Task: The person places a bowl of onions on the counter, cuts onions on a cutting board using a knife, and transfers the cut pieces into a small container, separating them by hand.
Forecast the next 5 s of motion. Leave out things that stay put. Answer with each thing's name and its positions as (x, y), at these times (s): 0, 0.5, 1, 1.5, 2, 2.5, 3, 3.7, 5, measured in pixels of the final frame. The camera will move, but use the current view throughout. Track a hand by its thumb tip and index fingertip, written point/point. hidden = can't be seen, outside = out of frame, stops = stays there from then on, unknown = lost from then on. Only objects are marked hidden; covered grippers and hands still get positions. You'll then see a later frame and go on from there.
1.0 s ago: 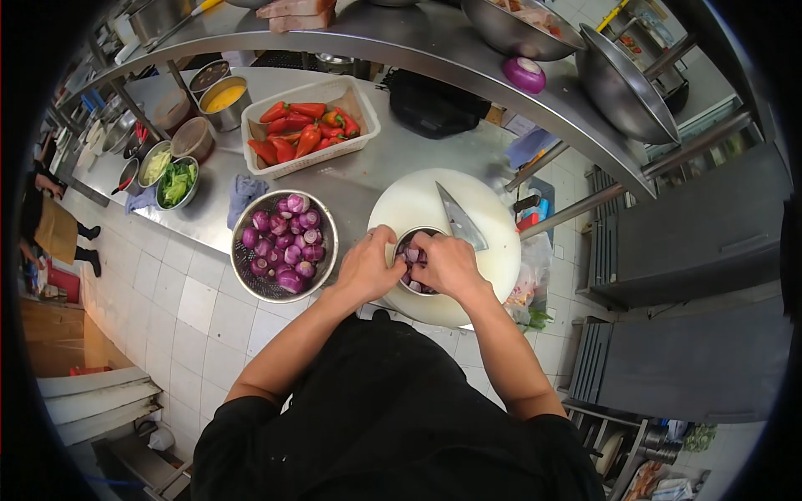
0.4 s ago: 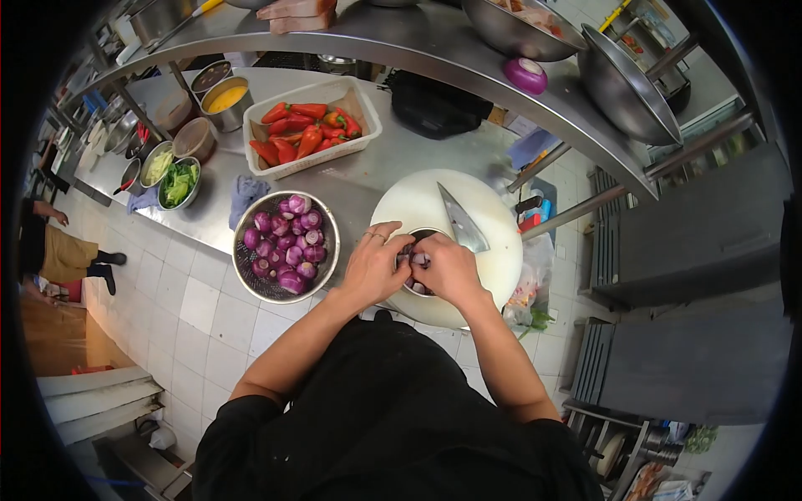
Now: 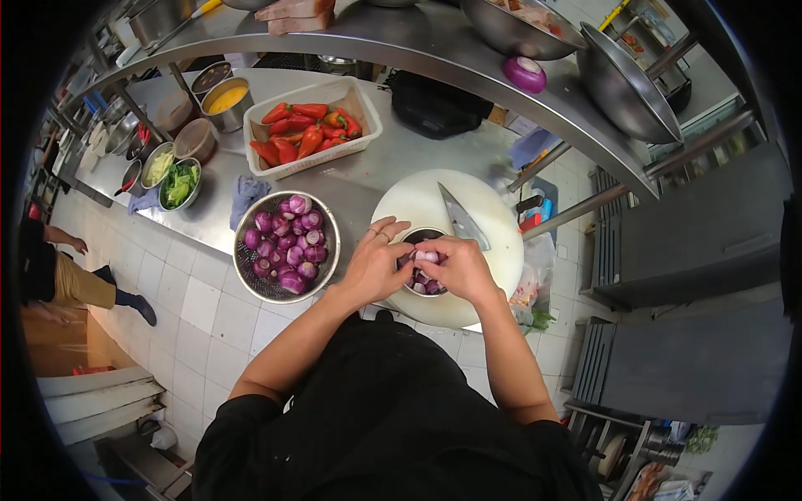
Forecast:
left hand: (408, 264)/(411, 251) (408, 263)/(412, 251) (407, 264)/(413, 252) (400, 254)/(390, 258) (389, 253)/(383, 267) (399, 265)/(391, 270) (399, 267)/(393, 273) (398, 260)/(390, 269) (397, 258)/(389, 265)
right hand: (420, 265)/(421, 247) (421, 266)/(417, 252) (427, 263)/(422, 249) (415, 279)/(415, 251) (446, 262)/(450, 253) (451, 277)/(444, 259) (449, 285)/(442, 264) (450, 273)/(443, 255) (455, 266)/(452, 241)

